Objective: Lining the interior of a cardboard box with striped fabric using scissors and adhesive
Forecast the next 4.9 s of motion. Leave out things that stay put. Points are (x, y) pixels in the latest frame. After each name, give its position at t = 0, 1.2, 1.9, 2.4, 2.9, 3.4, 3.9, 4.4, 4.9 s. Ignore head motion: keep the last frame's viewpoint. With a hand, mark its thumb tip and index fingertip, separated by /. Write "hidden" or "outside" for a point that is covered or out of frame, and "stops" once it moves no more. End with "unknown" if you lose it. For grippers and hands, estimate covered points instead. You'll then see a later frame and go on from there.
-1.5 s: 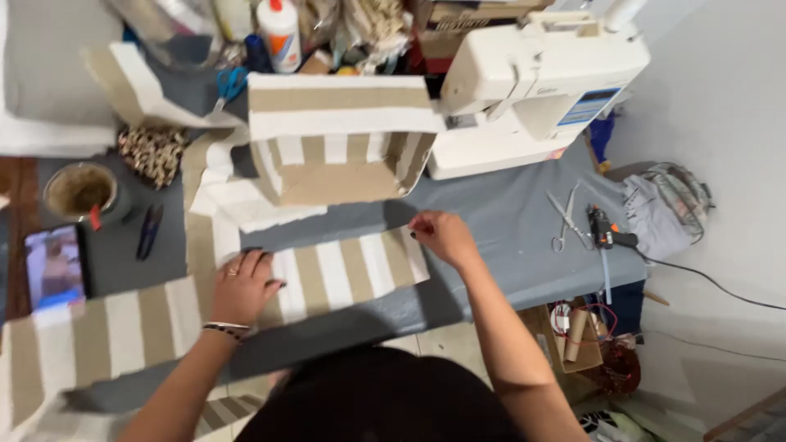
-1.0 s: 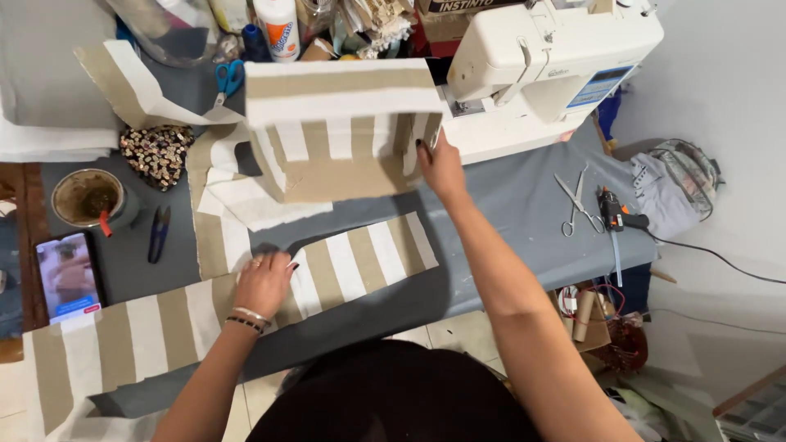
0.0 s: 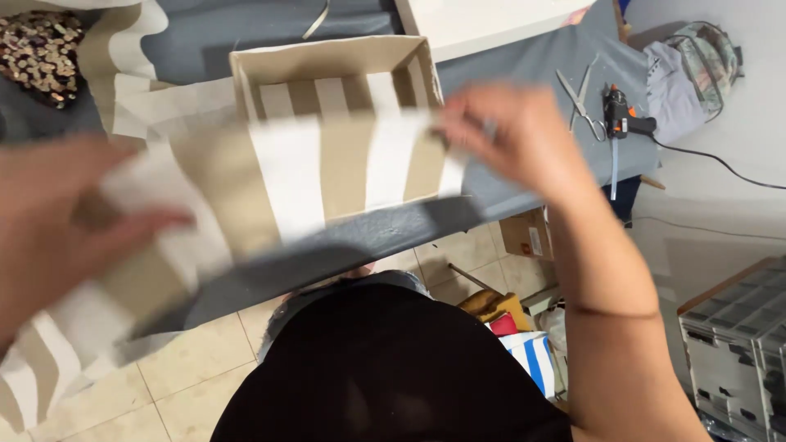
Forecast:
fabric-covered cardboard box: (334, 92) (355, 135) (350, 130) stops
long striped fabric strip: (203, 203) (224, 182) (229, 180) (219, 184) (137, 175) (151, 206) (152, 197) (160, 183) (166, 178)
left hand: (186, 228)/(144, 167) (255, 87)/(236, 60) (242, 78)/(254, 76) (257, 85)/(235, 64) (246, 78)/(239, 64) (266, 101)/(241, 83) (255, 95)/(245, 61) (262, 94)/(248, 73) (254, 83)/(243, 74)
right hand: (436, 127)/(437, 124) (422, 36)/(414, 40) (393, 84)/(387, 88) (352, 90)/(337, 69) (350, 100)/(339, 74) (294, 102)/(272, 80) (299, 109)/(294, 85) (395, 57)/(386, 46) (420, 55)/(426, 24)

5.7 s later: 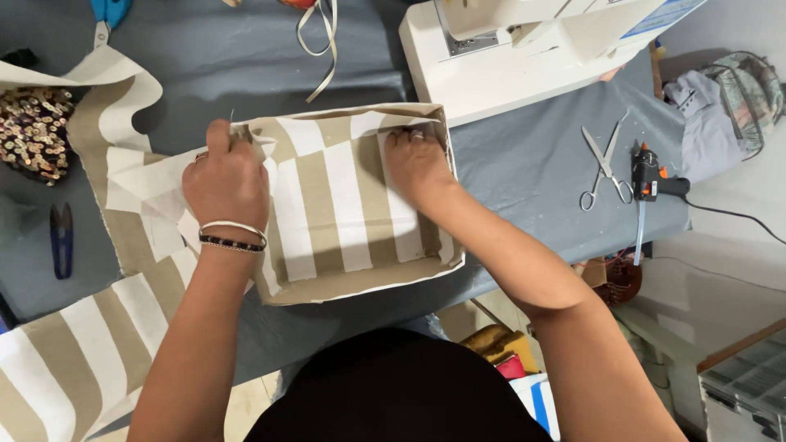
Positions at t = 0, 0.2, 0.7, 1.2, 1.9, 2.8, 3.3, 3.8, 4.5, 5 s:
fabric-covered cardboard box: (350, 206) (350, 206) (350, 206) (350, 206) (350, 206) (350, 206) (354, 203) (320, 240) (360, 320) (409, 394)
long striped fabric strip: (154, 295) (147, 296) (154, 302) (148, 306) (151, 307) (223, 350) hidden hidden (239, 377) (211, 385)
left hand: (248, 167)/(241, 157) (267, 168)/(242, 155) (262, 165)/(236, 153) (245, 164)/(229, 151) (251, 167)/(241, 156) (221, 316)/(205, 330) unknown
right hand: (400, 154)/(399, 150) (403, 145)/(399, 145) (384, 160)/(396, 137) (383, 162)/(398, 137) (304, 180)/(302, 169) (438, 161)/(459, 120) (452, 251)/(460, 257) (443, 298)/(446, 262) (462, 294)/(451, 275) (539, 247)/(452, 207)

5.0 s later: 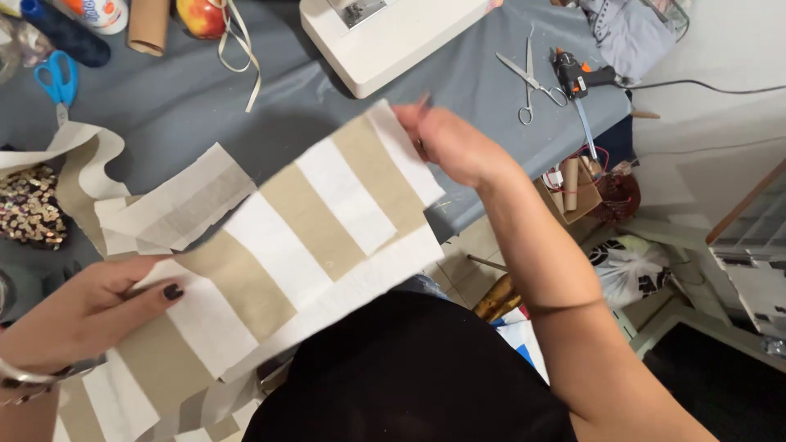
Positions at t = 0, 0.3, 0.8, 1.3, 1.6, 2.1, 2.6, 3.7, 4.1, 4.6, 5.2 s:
long striped fabric strip: (209, 313) (196, 296) (206, 324) (199, 316) (201, 315) (198, 318) (196, 321) (162, 358) (163, 357) (182, 330) (185, 322)
left hand: (179, 287)/(192, 304) (164, 287)/(181, 269) (170, 312)/(120, 324) (178, 295)/(178, 285) (172, 288)/(182, 279) (174, 288)/(182, 281) (171, 293)/(185, 271) (159, 286)/(164, 305) (154, 290)/(175, 279) (166, 287)/(175, 268) (160, 288)/(170, 270)
right hand: (421, 114)/(361, 122) (413, 171)/(424, 189) (431, 272)/(430, 268) (421, 196)/(429, 208) (415, 194)/(425, 212) (408, 194)/(423, 210) (403, 198)/(414, 186) (362, 251)/(341, 180) (360, 244)/(339, 176) (390, 205)/(392, 157) (415, 186)/(419, 185)

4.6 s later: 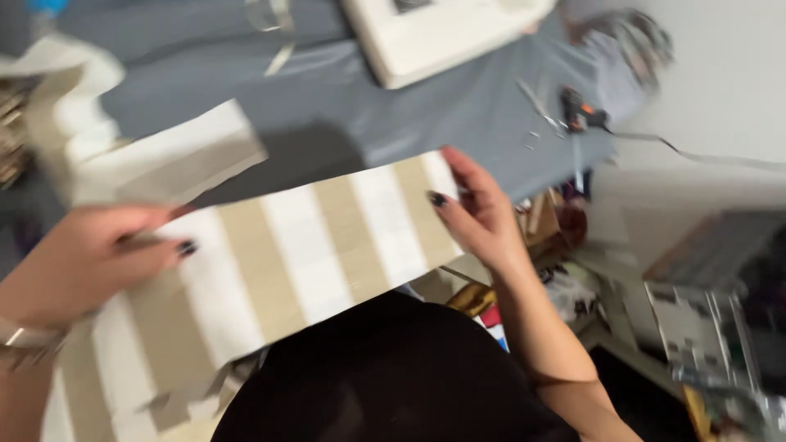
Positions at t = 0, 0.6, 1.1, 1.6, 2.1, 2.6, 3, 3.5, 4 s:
long striped fabric strip: (203, 301) (208, 292) (194, 306) (233, 325) (339, 335) (273, 302) (337, 360) (302, 381) (296, 392)
silver scissors: (540, 117) (540, 117) (540, 117) (540, 117) (540, 117) (540, 117) (549, 115) (535, 154) (530, 170)
left hand: (181, 250)/(187, 231) (173, 250)/(181, 231) (194, 237)/(183, 254) (231, 270)/(172, 288) (344, 283)/(287, 291) (256, 291)/(259, 273) (329, 311)/(304, 331) (322, 318)/(296, 331) (320, 326)/(292, 331)
right hand: (440, 203)/(448, 156) (455, 188)/(458, 188) (469, 172)/(471, 180) (551, 128)/(557, 131) (581, 146)/(581, 149) (558, 150)/(557, 127) (538, 139)/(555, 123) (540, 173)/(542, 170) (527, 199)/(546, 180)

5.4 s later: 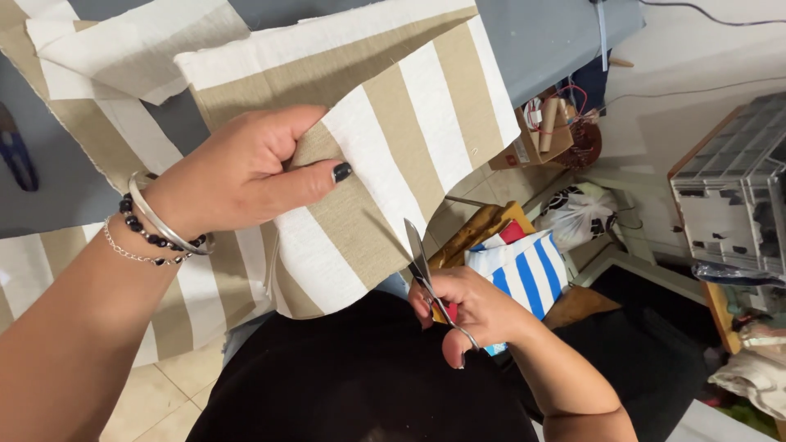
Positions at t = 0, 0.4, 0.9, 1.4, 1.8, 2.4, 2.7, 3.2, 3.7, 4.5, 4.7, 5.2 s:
long striped fabric strip: (313, 252) (314, 252) (310, 252) (311, 248) (314, 249) (312, 253) (311, 255) (303, 253) (291, 260) (270, 252) stops
silver scissors: (425, 276) (417, 274) (415, 268) (417, 267) (416, 259) (408, 252) (406, 248) (403, 239) (396, 218) (383, 183) stops
left hand: (337, 173)/(340, 169) (337, 170)/(338, 169) (332, 171)/(298, 174) (336, 173)/(302, 179) (342, 175)/(298, 180) (351, 182)/(298, 188) (347, 186)/(305, 195) (347, 184)/(318, 191) (351, 186)/(299, 193) (350, 180)/(288, 188) (350, 177)/(293, 189) (346, 175)/(277, 182)
right hand: (461, 357)/(429, 316) (457, 355)/(428, 315) (439, 347)/(435, 314) (436, 341)/(440, 316) (442, 341)/(438, 314) (431, 333)/(430, 301) (427, 329)/(431, 301) (426, 326)/(430, 295) (420, 306)/(426, 279) (413, 282)/(406, 251) (412, 277)/(419, 254) (412, 269)/(422, 244)

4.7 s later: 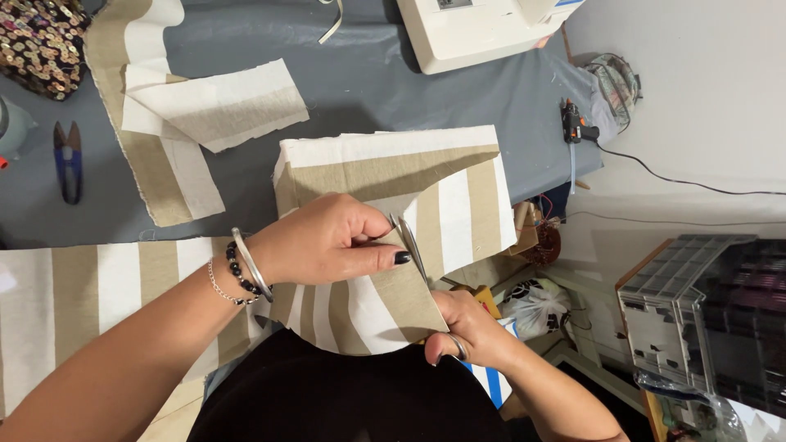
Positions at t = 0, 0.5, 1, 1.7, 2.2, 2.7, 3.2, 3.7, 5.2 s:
long striped fabric strip: (313, 307) (309, 309) (259, 306) (153, 314) (144, 314) (135, 313) stops
short striped fabric piece: hidden hidden (442, 224) (442, 224) (451, 232) (447, 227) (580, 230) (483, 231) (365, 192)
silver scissors: (419, 265) (414, 261) (513, 213) (511, 183) (510, 151) stops
left hand: (399, 257)/(352, 258) (397, 255)/(344, 251) (361, 242)/(361, 260) (348, 260)/(334, 274) unknown
right hand: (432, 348)/(429, 328) (432, 341)/(433, 319) (500, 188)/(517, 181) (490, 201)/(472, 138) (465, 202)/(454, 157) (451, 195)/(450, 166) (663, 216)/(657, 213) (521, 193)/(508, 189) (449, 171)/(440, 180)

